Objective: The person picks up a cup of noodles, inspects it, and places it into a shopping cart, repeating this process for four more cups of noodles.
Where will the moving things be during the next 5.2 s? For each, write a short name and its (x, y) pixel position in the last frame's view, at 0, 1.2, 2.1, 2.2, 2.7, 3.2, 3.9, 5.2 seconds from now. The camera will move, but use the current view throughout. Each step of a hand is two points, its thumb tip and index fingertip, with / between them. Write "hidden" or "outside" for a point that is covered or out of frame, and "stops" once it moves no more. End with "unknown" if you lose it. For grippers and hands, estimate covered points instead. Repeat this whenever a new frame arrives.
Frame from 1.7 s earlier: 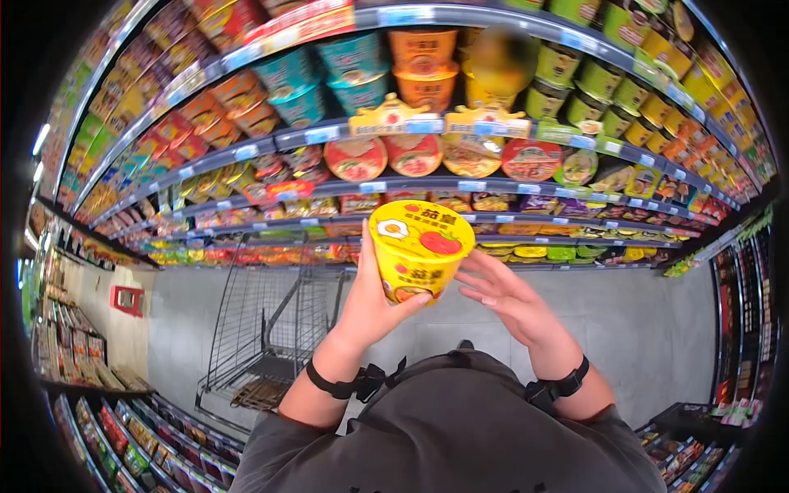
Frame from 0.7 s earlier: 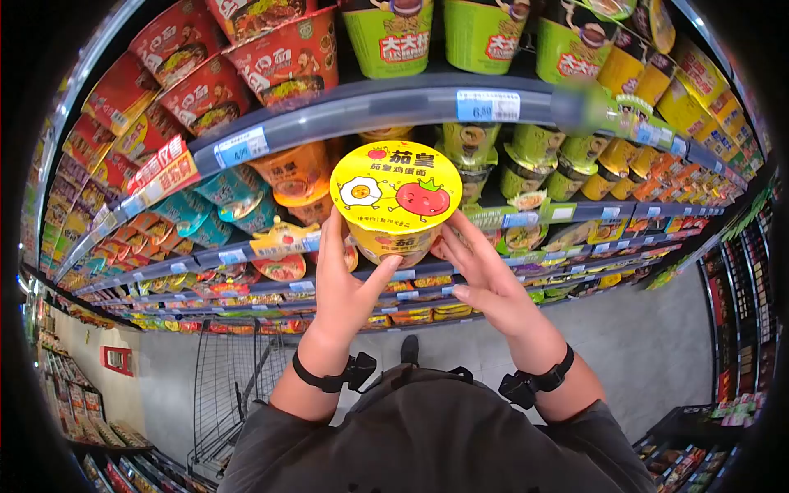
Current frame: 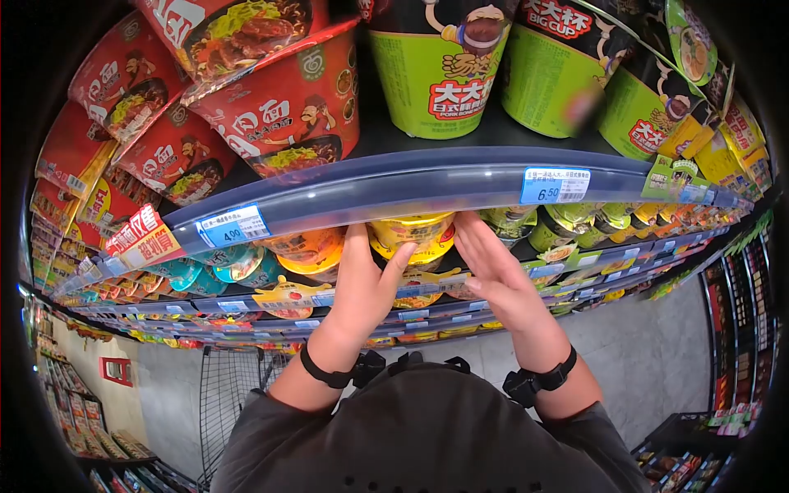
yellow tomato-egg noodle cup: (412, 229) (409, 206) (409, 206) (409, 206) hidden hidden hidden hidden
metal shopping cart: (240, 394) (240, 394) (244, 461) (243, 463) (248, 448) (223, 436) (195, 438) (139, 408)
left hand: (413, 248)/(374, 200) (264, 487)/(268, 485) outside outside outside outside outside (138, 459)/(139, 461)
right hand: (467, 286)/(464, 208) (453, 443)/(452, 448) (290, 424)/(294, 424) (290, 415)/(297, 414) (269, 363)/(272, 355) (249, 365)/(253, 361) (216, 371)/(219, 366) (148, 353)/(149, 350)

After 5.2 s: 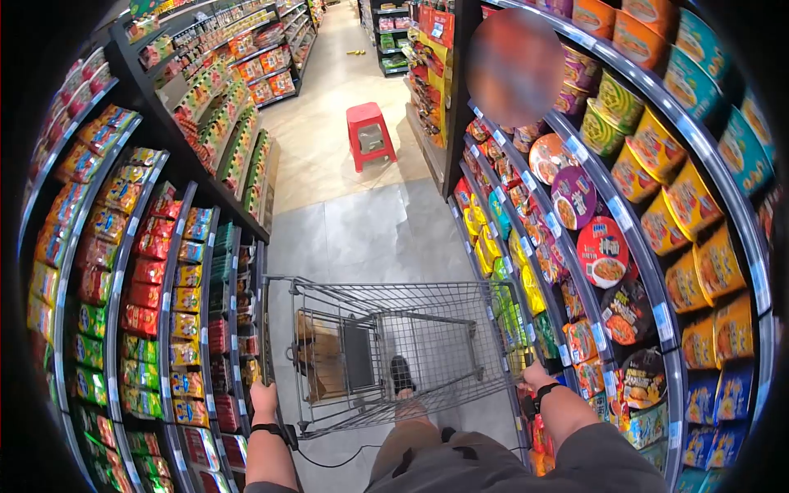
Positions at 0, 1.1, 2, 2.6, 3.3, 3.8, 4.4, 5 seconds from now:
metal shopping cart: (392, 349) (375, 209) (372, 205) (377, 182) stops
left hand: (272, 384)/(268, 380) (276, 218)/(275, 218) (281, 198)/(281, 198) (296, 181)/(293, 184) (186, 80)/(181, 67) (215, 49)/(208, 35) outside outside
right hand: (524, 370)/(526, 362) (479, 195)/(481, 190) (476, 175)/(482, 178) (479, 208)/(488, 215) (478, 240)/(491, 246) (496, 284)/(505, 292) (532, 320)/(536, 325) (531, 165)/(530, 161)

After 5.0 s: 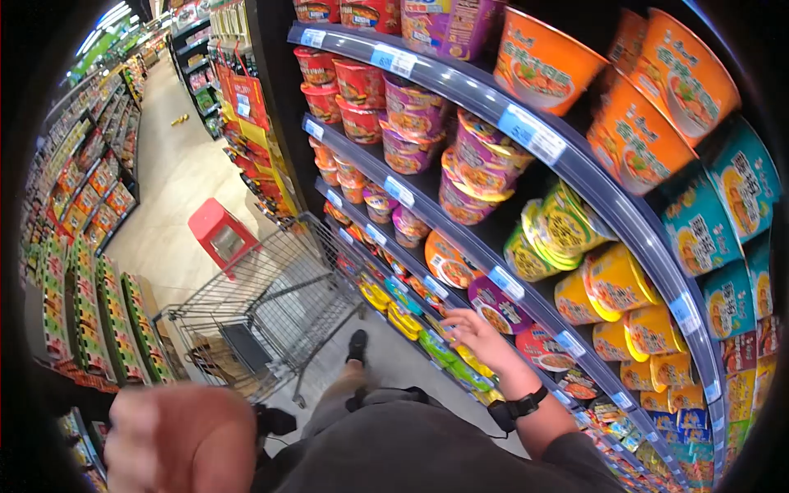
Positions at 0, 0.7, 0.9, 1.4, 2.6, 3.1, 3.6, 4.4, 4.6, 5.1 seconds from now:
small purple noodle cup: (415, 105) (415, 105) (408, 116) (392, 116) (238, 348) (227, 360) (273, 344) (286, 348) stops
right hand: (453, 331)/(447, 314) (403, 159)/(427, 113) (404, 149)/(451, 105) (405, 182)/(439, 127) (271, 360)/(270, 342) (238, 354)/(244, 346) (273, 337)/(279, 340) (293, 340)/(301, 339) (286, 321)/(290, 322) (311, 330)/(308, 328)

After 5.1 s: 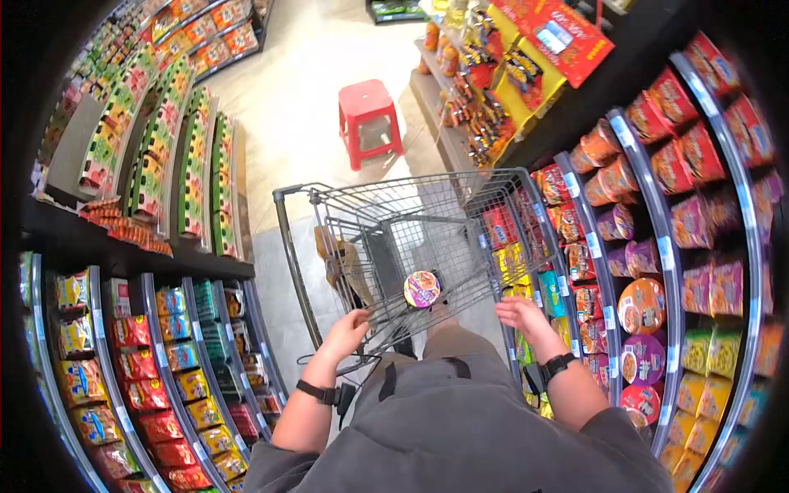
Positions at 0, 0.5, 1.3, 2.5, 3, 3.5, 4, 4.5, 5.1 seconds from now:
purple and yellow noodle cup: (727, 290) (727, 290) (727, 290) (727, 290) (723, 295) (731, 298) (664, 367) (548, 420) (373, 426)
left hand: (366, 325)/(366, 316) (362, 353)/(355, 340) (450, 410)/(443, 392) (678, 304)/(687, 289) (720, 273)/(729, 255) (722, 295)/(735, 264) (642, 386)/(652, 355) (509, 450)/(516, 423) (344, 448)/(336, 419)
right hand: (511, 304)/(502, 298) (541, 349)/(533, 339) (575, 448)/(572, 439) (673, 417)/(689, 388) (714, 345)/(732, 321) (715, 365)/(732, 326) (669, 407)/(672, 368) (583, 437)/(567, 401) (424, 452)/(407, 416)

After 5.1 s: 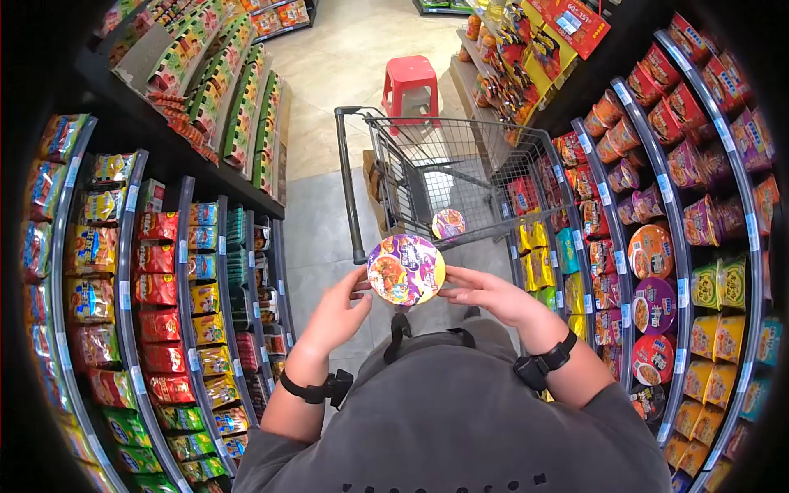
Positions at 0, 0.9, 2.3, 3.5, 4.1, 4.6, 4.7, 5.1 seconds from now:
purple and yellow noodle cup: (406, 270) (448, 199) (451, 213) stops
left hand: (370, 297)/(368, 266) (431, 204)/(425, 208) (391, 203)/(394, 193) (557, 290)/(565, 280) (626, 309)/(636, 300) (716, 263)/(729, 256) (721, 259)/(734, 251) (724, 267)/(734, 261)
right hand: (456, 296)/(439, 267) (470, 194)/(461, 193) (503, 217)/(496, 212) (595, 398)/(598, 384) (637, 406)/(649, 385) (706, 359)/(724, 330) (715, 343)/(732, 322) (718, 324)/(734, 315)

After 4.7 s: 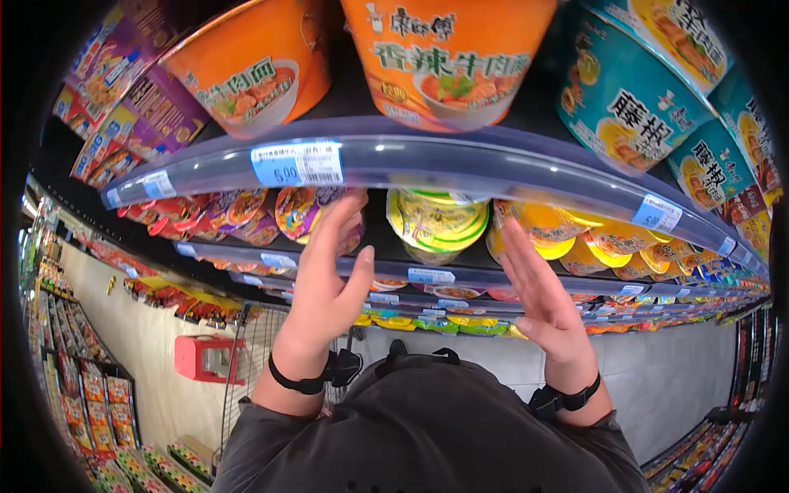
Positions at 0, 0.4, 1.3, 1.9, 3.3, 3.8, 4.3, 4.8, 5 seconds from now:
green and yellow noodle cup: (438, 212) (430, 222) (439, 368) (387, 456) (270, 472) (299, 439) (294, 438) (292, 444) (292, 444)
left hand: (363, 255)/(356, 200) (388, 233)/(387, 183) (401, 437)/(376, 402) (381, 486)/(356, 465) (273, 487)/(265, 476) (302, 451)/(304, 448) (297, 454)/(290, 450) outside/(268, 489) outside
right hand: (519, 332)/(514, 231) (491, 299)/(506, 204) (539, 401)/(502, 341) (454, 459)/(422, 432) (272, 467)/(275, 459) (290, 434)/(293, 433) (290, 428)/(294, 424) (285, 438)/(286, 435) (313, 456)/(310, 452)

